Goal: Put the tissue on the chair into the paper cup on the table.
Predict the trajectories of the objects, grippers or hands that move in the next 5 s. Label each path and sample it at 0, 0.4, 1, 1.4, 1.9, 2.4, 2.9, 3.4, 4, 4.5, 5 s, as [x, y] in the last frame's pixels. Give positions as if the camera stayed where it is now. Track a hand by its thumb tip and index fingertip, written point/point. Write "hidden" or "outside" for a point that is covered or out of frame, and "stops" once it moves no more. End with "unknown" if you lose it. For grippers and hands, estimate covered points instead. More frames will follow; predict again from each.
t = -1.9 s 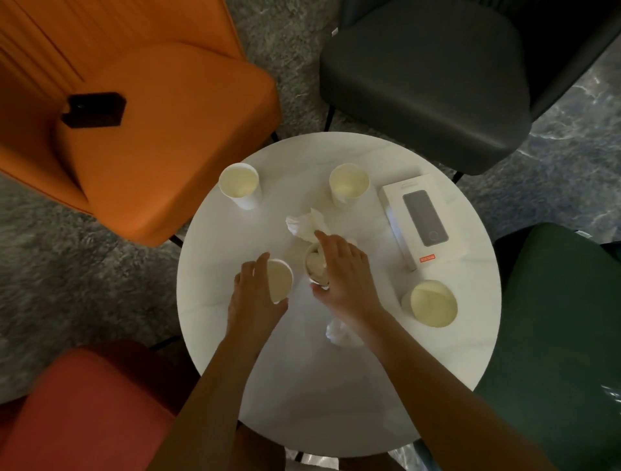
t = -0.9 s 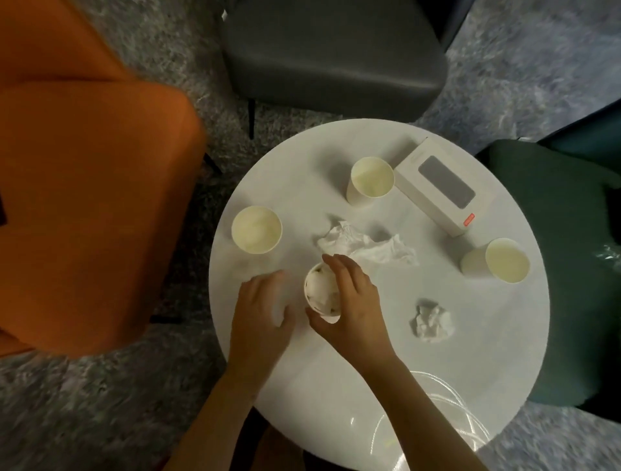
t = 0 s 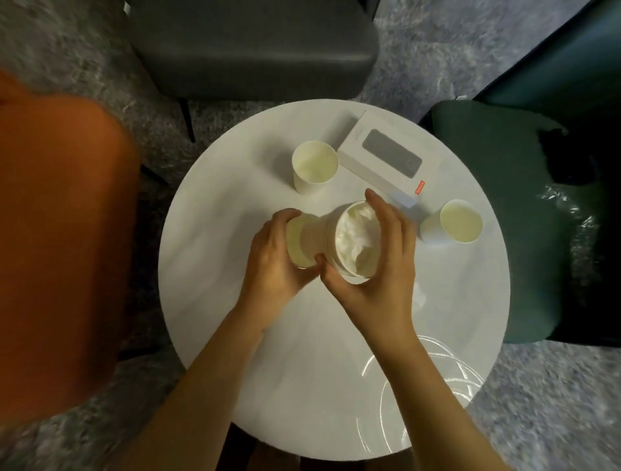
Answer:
paper cup stack stuffed with tissue: [349, 241] [354, 256] [399, 244] [422, 195] [399, 196] [502, 200] [516, 208] [479, 220] [471, 218] stops
white paper cup: [302, 241] [332, 257] hidden hidden hidden hidden hidden hidden hidden hidden hidden
white paper cup: [314, 166] [314, 166] [314, 166] [319, 167] [374, 200] hidden hidden hidden hidden hidden hidden
long crumpled white tissue: [324, 232] [324, 232] [324, 232] [324, 232] [324, 232] [324, 232] [324, 232] [324, 232] [324, 232] [374, 275] [415, 274]
small balled white tissue: [405, 300] [405, 300] [405, 300] [405, 300] [405, 300] [405, 300] [405, 300] [405, 300] [405, 300] [404, 299] [422, 280]
left hand: [329, 249]/[301, 214] [357, 283]/[338, 229] [338, 229]/[305, 156] [346, 182]/[308, 132] [398, 223]/[387, 157] [479, 239]/[457, 156] [475, 238]/[458, 199] [477, 236]/[459, 206] [387, 236]/[373, 206] [377, 278]/[370, 273] [408, 259]/[415, 253]
right hand: [317, 254]/[370, 196] [337, 264]/[369, 212] [374, 255]/[425, 204] [400, 202]/[459, 155] [382, 202]/[422, 155] [483, 207]/[546, 155] [490, 223]/[543, 169] [458, 239]/[492, 180] [462, 252]/[485, 207] [398, 299]/[397, 293] [399, 279]/[414, 256]

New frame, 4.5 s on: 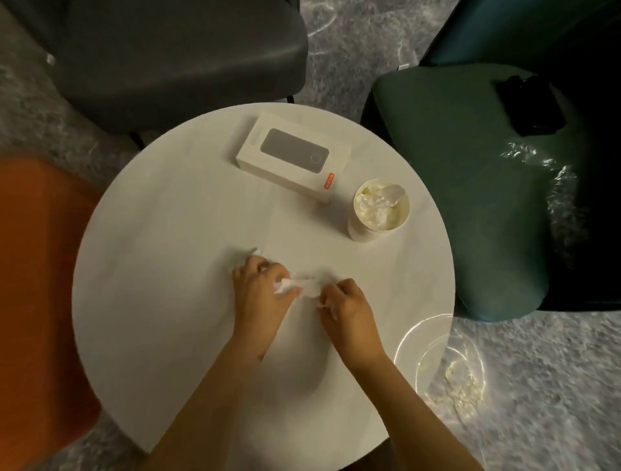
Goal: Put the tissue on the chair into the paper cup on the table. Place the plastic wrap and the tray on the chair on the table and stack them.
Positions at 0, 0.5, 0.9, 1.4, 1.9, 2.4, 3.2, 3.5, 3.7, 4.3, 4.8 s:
long crumpled white tissue: [289, 284] [299, 283] [403, 186] [407, 173] [402, 177] hidden hidden hidden hidden hidden hidden
small balled white tissue: [326, 303] [319, 285] [396, 216] hidden hidden hidden hidden hidden hidden hidden hidden
left hand: [296, 285]/[288, 281] [303, 264]/[306, 257] [372, 203]/[365, 194] [391, 222]/[380, 207] [403, 202]/[387, 204] [393, 212]/[389, 198] unknown
right hand: [322, 304]/[321, 298] [300, 287]/[310, 260] [384, 219]/[393, 206] [378, 226]/[384, 207] [369, 243]/[376, 219] [400, 224]/[390, 212] outside outside outside outside outside

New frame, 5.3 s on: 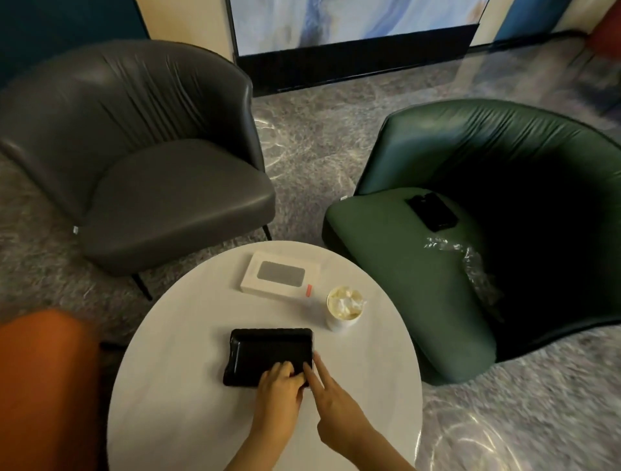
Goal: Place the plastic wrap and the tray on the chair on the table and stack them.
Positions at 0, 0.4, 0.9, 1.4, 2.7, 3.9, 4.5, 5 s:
black plastic tray: [269, 356] [179, 402] stops
black plastic tray: [433, 212] [433, 212] [433, 212] [433, 212] [336, 192] [254, 361] stops
clear plastic wrap: [468, 257] [468, 257] [468, 257] [468, 257] [368, 185] [226, 395] [241, 385] [256, 360]
left hand: [303, 378]/[308, 357] [310, 353]/[308, 324] [442, 247]/[432, 230] [458, 236]/[453, 215] [360, 219]/[354, 210] [245, 414]/[207, 379] [231, 383]/[225, 387] [235, 369]/[235, 359]
right hand: [320, 412]/[300, 353] [311, 345]/[307, 316] [452, 256]/[455, 231] [456, 276]/[473, 260] [389, 203]/[373, 177] [220, 387]/[210, 387] [224, 376]/[219, 376] [251, 340]/[250, 338]

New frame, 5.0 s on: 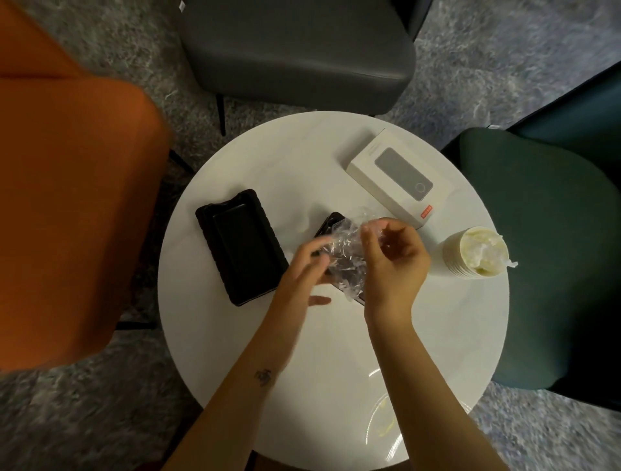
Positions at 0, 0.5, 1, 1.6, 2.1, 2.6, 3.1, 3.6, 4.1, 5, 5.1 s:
black plastic tray: [242, 247] [242, 247] [242, 247] [242, 247] [240, 246] [248, 247] [263, 254] [262, 256] [289, 247] [279, 258] [274, 258]
black plastic tray: [344, 251] [344, 251] [344, 251] [353, 260] [336, 240] [235, 238] [241, 246] [245, 247] [298, 231] [302, 239] [297, 240]
clear plastic wrap: [349, 253] [359, 250] [379, 277] [351, 265] [343, 239] [246, 234] [254, 247] [258, 246] [294, 246] [300, 255] [299, 257]
white product box: [399, 179] [399, 179] [399, 179] [399, 179] [399, 179] [399, 179] [399, 179] [399, 179] [399, 179] [366, 200] [349, 217]
left hand: [335, 251]/[337, 239] [355, 242]/[368, 234] [384, 272]/[396, 264] [292, 249]/[290, 238] [227, 251]/[203, 234] [212, 238]/[196, 222] [225, 250]/[209, 238] [236, 247]/[215, 242] [303, 233]/[273, 212] [304, 237]/[272, 229] [301, 238]/[269, 229]
right hand: [362, 228]/[370, 225] [367, 254]/[376, 249] [377, 282]/[386, 268] [354, 266]/[359, 264] [349, 239]/[350, 231] [249, 233]/[253, 226] [257, 245]/[260, 238] [265, 242]/[261, 234] [289, 258]/[302, 217] [343, 211]/[389, 164] [324, 219]/[369, 174]

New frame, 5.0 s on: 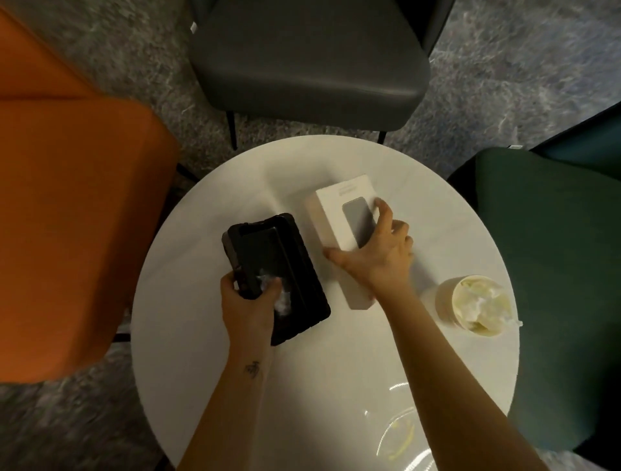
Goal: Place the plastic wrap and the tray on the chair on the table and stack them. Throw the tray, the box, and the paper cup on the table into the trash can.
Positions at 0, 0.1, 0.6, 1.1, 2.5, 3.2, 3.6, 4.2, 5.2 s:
paper cup stack stuffed with tissue: [473, 305] [473, 305] [473, 305] [473, 305] [580, 309] hidden hidden hidden hidden
black plastic tray: [275, 282] [268, 282] [254, 287] [258, 302] [528, 240] hidden hidden hidden hidden
black plastic tray: [278, 278] [272, 278] [257, 282] [259, 299] [504, 235] hidden hidden hidden hidden
white product box: [351, 236] [328, 257] [297, 276] [293, 279] [529, 287] outside hidden hidden hidden
left hand: [281, 275]/[248, 265] [278, 276]/[246, 263] [270, 264]/[265, 267] [304, 287]/[260, 261] [529, 301]/[494, 189] unknown
right hand: [325, 247]/[379, 197] [298, 260]/[354, 209] [278, 270]/[326, 230] [334, 267]/[353, 237] [565, 333]/[609, 271] unknown

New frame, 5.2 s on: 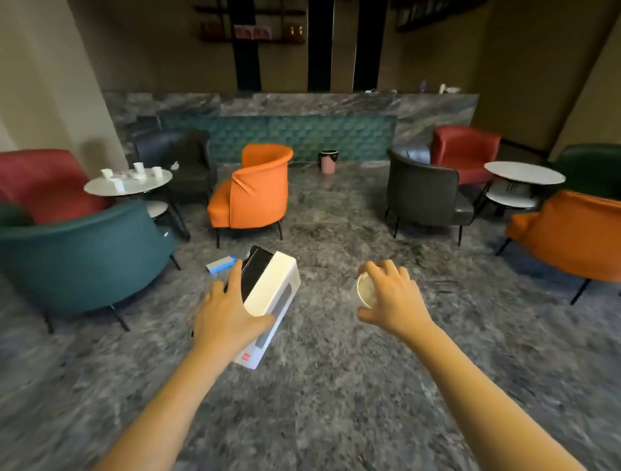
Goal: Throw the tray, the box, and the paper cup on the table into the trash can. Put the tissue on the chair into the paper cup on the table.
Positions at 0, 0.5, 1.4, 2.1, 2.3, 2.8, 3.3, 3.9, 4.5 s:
paper cup stack stuffed with tissue: [369, 289] [387, 180] [380, 128] [356, 114] [356, 110] [345, 106] [333, 128] [331, 148] [328, 126]
black plastic tray: [249, 274] [344, 163] [358, 123] [338, 114] [339, 108] [333, 106] [324, 126] hidden hidden
black plastic tray: [255, 273] [346, 163] [359, 123] [339, 114] [340, 108] [334, 106] [324, 126] hidden hidden
white product box: [269, 307] [355, 167] [364, 122] [345, 111] [345, 106] [338, 104] [327, 124] [327, 145] [327, 126]
left hand: [270, 313]/[236, 256] [351, 179]/[339, 155] [362, 131]/[355, 119] [343, 119]/[336, 111] [342, 114]/[337, 106] [337, 110]/[331, 105] [328, 128]/[322, 126] [329, 148]/[322, 147] [321, 124]/[317, 124]
right hand: [356, 313]/[362, 273] [382, 193]/[386, 176] [378, 134]/[381, 128] [354, 121]/[356, 116] [354, 116]/[357, 111] [344, 112]/[345, 108] [333, 130]/[334, 128] [330, 149]/[331, 148] [321, 123]/[320, 124]

